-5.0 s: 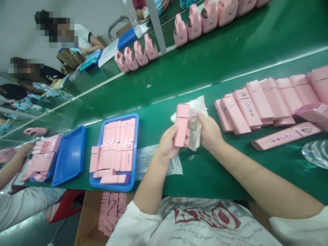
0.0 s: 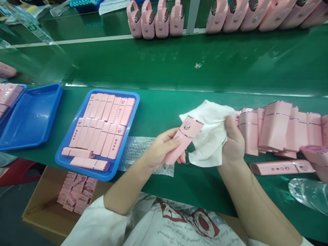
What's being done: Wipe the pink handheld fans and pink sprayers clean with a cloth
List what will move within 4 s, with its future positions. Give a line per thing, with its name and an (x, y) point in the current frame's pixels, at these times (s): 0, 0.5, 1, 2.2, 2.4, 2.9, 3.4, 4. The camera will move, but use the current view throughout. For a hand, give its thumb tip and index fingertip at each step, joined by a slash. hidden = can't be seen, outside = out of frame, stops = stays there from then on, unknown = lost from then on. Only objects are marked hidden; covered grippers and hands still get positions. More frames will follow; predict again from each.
white cleaning cloth: (209, 132) (219, 126) (220, 127) (219, 127) (216, 133) (212, 123) (183, 141) hidden
pink rectangular device with silver band: (183, 140) (173, 130) hidden (215, 130) (215, 132) (209, 142) (205, 127) (202, 134)
left hand: (183, 137)/(190, 135) (162, 127)/(159, 129) (171, 123)/(164, 124) (196, 132)/(193, 117) (205, 142)/(198, 130) (169, 117)/(200, 129) (162, 115)/(194, 127) (185, 123)/(199, 128)
right hand: (227, 114)/(210, 109) (241, 112)/(234, 108) (237, 114)/(233, 108) (229, 120)/(223, 117) (226, 123)/(222, 120) (197, 147)/(195, 140) (188, 160)/(185, 150) unknown

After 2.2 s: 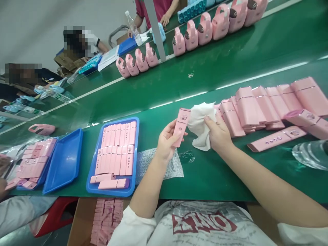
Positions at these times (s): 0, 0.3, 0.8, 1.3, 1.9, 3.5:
white cleaning cloth: (202, 123) (202, 128) (192, 122) (176, 142) hidden (187, 119)
pink rectangular device with silver band: (180, 127) (183, 131) (184, 140) (181, 129) (182, 135) (182, 144)
left hand: (182, 132)/(180, 122) (191, 137)/(187, 130) (160, 128)/(190, 129) (156, 128)/(185, 129) (177, 128)/(187, 129) (171, 127)/(191, 136)
right hand: (205, 116)/(202, 115) (205, 118)/(203, 117) (187, 143)/(185, 139) (184, 155)/(178, 148) unknown

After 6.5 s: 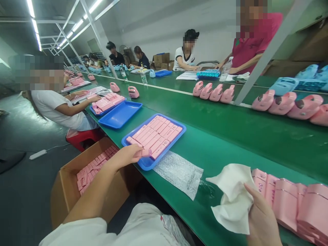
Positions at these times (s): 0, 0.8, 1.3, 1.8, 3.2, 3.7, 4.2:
white cleaning cloth: (233, 196) (235, 192) (233, 193) (245, 171) (215, 168) (214, 176) hidden
pink rectangular device with purple end: (141, 153) (199, 146) (211, 153) (215, 175) (203, 173) (214, 173) (200, 153)
left hand: (139, 157)/(142, 154) (196, 156)/(196, 140) (197, 152)/(205, 147) (211, 155)/(223, 175) (208, 170)/(212, 159) (218, 175)/(208, 157) (207, 154)/(206, 158)
right hand: (238, 182)/(235, 179) (242, 178)/(238, 175) (241, 178)/(235, 174) (229, 181)/(227, 170) (214, 180)/(208, 172) (210, 189)/(205, 182) unknown

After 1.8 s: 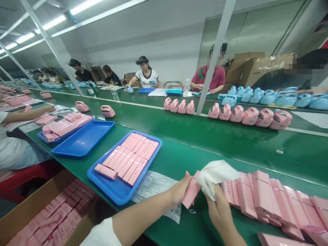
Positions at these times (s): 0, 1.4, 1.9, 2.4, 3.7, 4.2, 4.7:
white cleaning cloth: (215, 176) (192, 181) (194, 188) hidden (209, 184) (197, 178) (183, 180)
pink rectangular device with purple end: (192, 190) (187, 188) (199, 185) (181, 173) (189, 184) (189, 175) (189, 168)
left hand: (187, 169)/(200, 185) (186, 186)/(189, 171) (195, 188)/(186, 169) (183, 169)/(183, 171) (187, 169)/(198, 182) unknown
right hand: (205, 190)/(202, 179) (194, 194)/(187, 186) (193, 204)/(187, 197) unknown

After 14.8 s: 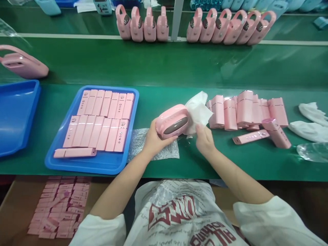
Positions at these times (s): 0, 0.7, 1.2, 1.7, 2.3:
white cleaning cloth: (198, 111) (183, 122) (179, 119) (186, 116) (193, 113)
rounded pink device with handle: (173, 122) (168, 118) (166, 114) (171, 116) (170, 120)
left hand: (176, 138)/(161, 118) (175, 135)/(163, 119) (177, 132)/(162, 117) (177, 131)/(161, 117) (174, 135)/(164, 121)
right hand: (197, 125)/(185, 119) (172, 136)/(169, 127) (173, 135)/(169, 130) unknown

